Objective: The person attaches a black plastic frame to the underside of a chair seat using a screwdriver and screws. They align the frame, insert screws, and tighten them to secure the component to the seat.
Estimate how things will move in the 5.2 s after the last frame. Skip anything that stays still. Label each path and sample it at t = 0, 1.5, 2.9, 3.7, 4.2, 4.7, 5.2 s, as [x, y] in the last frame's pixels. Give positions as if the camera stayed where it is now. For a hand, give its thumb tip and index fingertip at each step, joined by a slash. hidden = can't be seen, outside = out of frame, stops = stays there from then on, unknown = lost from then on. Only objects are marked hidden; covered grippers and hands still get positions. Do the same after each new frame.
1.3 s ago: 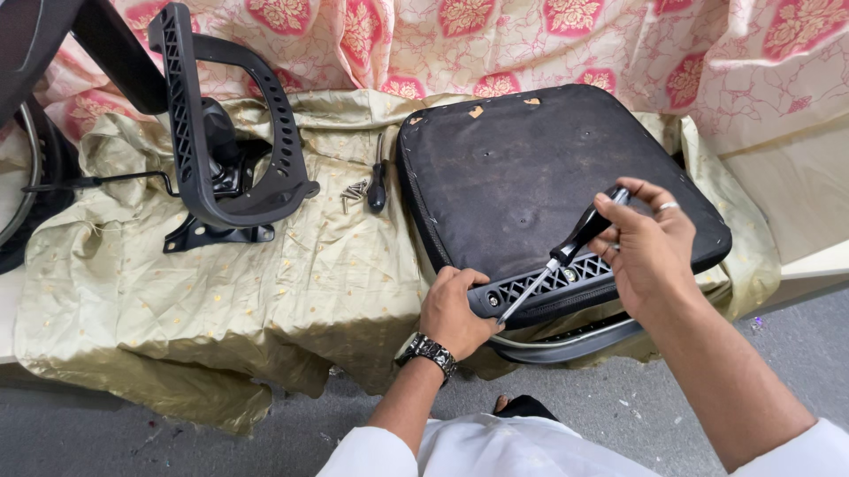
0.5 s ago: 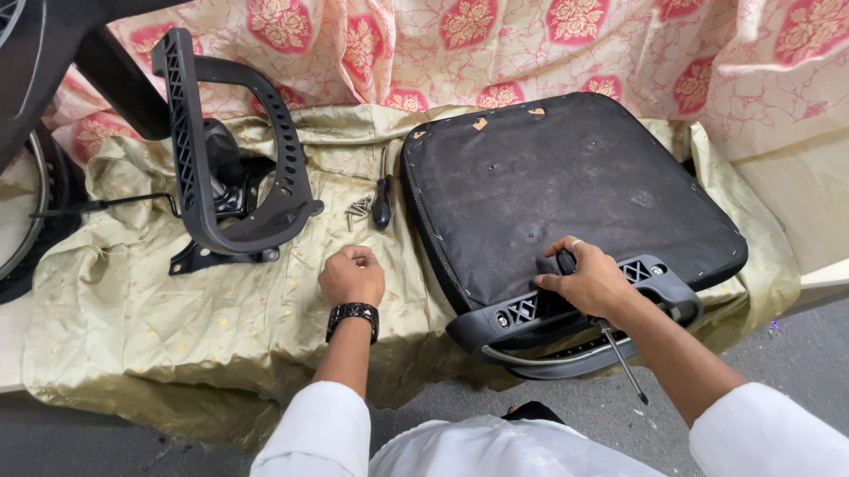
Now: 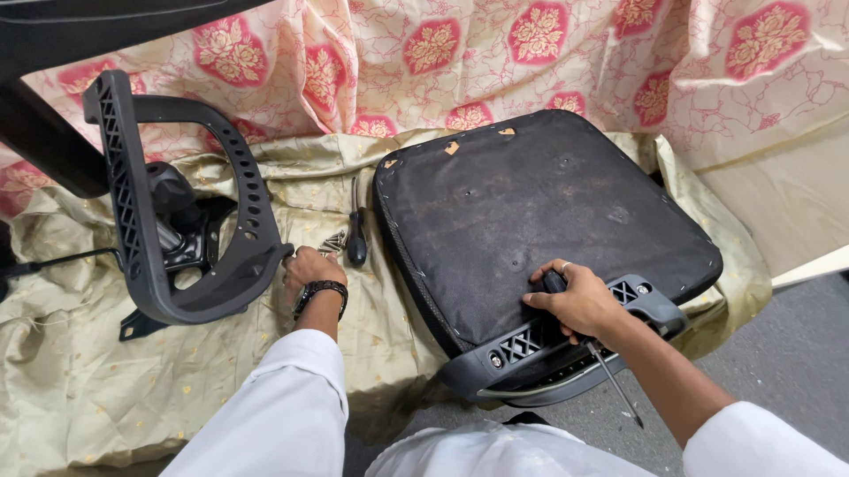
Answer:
black chair seat with attached armrest: [544, 228] [544, 228] [557, 229] [574, 232] [574, 232] [551, 227] [536, 226]
black-handled screwdriver: [588, 342] [658, 331] [713, 314] [678, 304] [660, 305] [663, 306] [649, 297]
small metal screw: hidden [591, 281] [637, 291] [608, 291] [589, 291] [590, 288] [570, 287]
left hand: [332, 259]/[317, 265] [598, 285]/[583, 269] [630, 329]/[589, 282] [505, 336]/[485, 316] [533, 387]/[483, 332] [572, 361]/[551, 309] [590, 287]/[578, 280]
right hand: [526, 301]/[534, 286] [601, 277]/[596, 278] [655, 293]/[646, 284] [622, 282]/[614, 280] [595, 281]/[596, 283] [599, 278]/[598, 285] [582, 284]/[584, 288]

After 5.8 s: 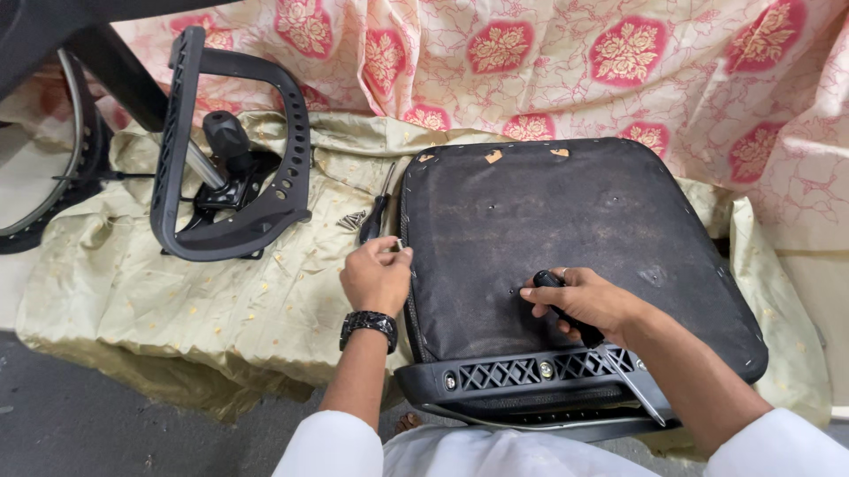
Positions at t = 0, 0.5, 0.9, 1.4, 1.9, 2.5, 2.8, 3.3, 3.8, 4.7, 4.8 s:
black chair seat with attached armrest: [570, 258] [570, 258] [570, 258] [553, 266] [549, 268] [551, 271] [569, 257] [627, 260] [631, 199] [583, 100] [583, 102]
black-handled screwdriver: [593, 341] [580, 344] [597, 346] [749, 457] [724, 459] [722, 439] [742, 435] outside outside outside outside
small metal screw: [399, 245] [344, 238] hidden hidden hidden hidden hidden hidden hidden hidden hidden
left hand: [406, 251]/[394, 241] [353, 239]/[333, 234] [389, 236]/[387, 235] [427, 234]/[406, 240] [457, 233]/[419, 246] [454, 218]/[425, 232] [452, 215]/[392, 222] [459, 230]/[431, 242] [410, 247]/[421, 272] [500, 230]/[508, 271] [501, 228]/[505, 277]
right hand: [521, 293]/[528, 296] [523, 295]/[531, 299] [543, 294]/[546, 299] [706, 372]/[737, 410] [701, 368]/[714, 398] [726, 354]/[748, 384] [752, 356]/[771, 381] outside outside outside outside

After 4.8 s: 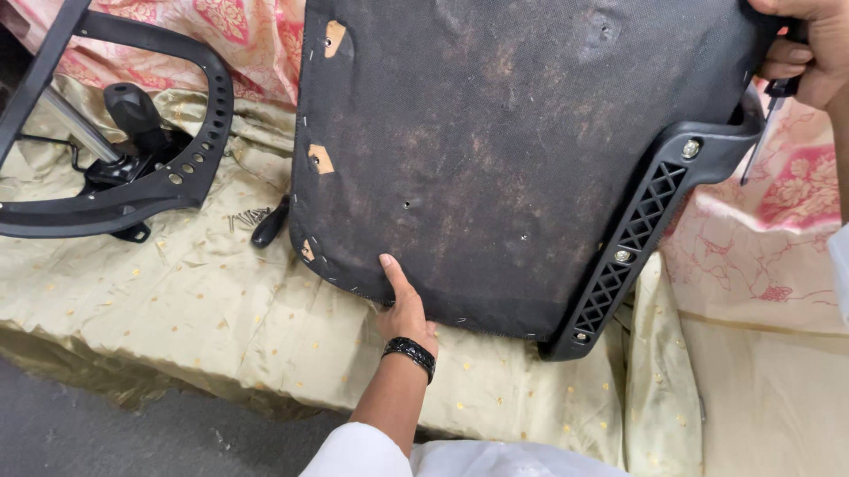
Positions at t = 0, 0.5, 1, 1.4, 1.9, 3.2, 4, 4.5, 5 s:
black-handled screwdriver: [780, 89] [751, 82] [774, 88] [575, 250] [500, 349] [222, 229] stops
black plastic armrest frame: [106, 122] [106, 122] [106, 122] [106, 122] [106, 122] [106, 122] [106, 122] [22, 112] [64, 93]
left hand: [384, 255]/[402, 302] [402, 257]/[408, 304] [404, 253]/[425, 313] [418, 257]/[414, 317] [419, 271]/[436, 296] [234, 244]/[221, 233] [82, 245]/[88, 253] [66, 166]/[61, 167] [117, 171]/[104, 162]
right hand: outside/[780, 10] [724, 3]/[745, 7] outside/[708, 31] [472, 199]/[484, 204] [447, 303]/[450, 296] [344, 312]/[353, 311] [332, 310]/[347, 310] stops

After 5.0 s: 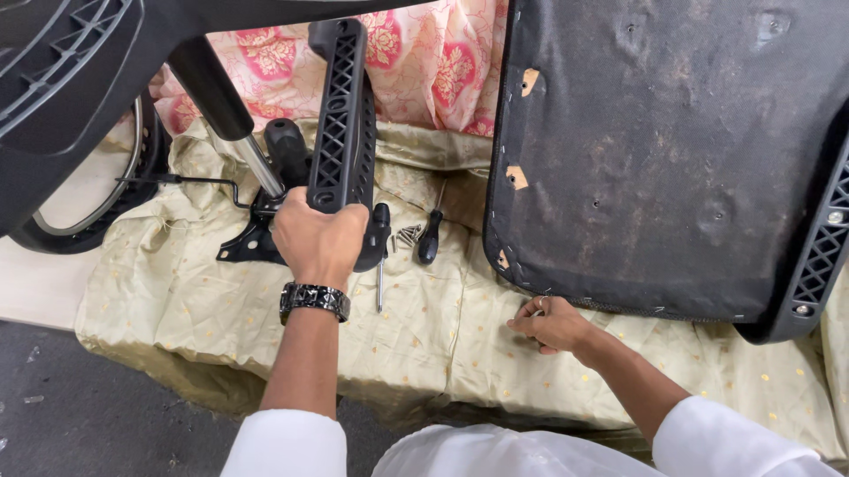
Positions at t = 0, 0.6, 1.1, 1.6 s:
black plastic armrest frame: [341, 139] [435, 104] [462, 130] [486, 178]
left hand: [354, 210]/[334, 202] [444, 220]/[417, 201] [491, 249]/[464, 244] [520, 320]/[487, 318]
right hand: [509, 324]/[519, 325] [513, 327]/[520, 325] [552, 304]/[547, 298] [504, 191]/[494, 153]

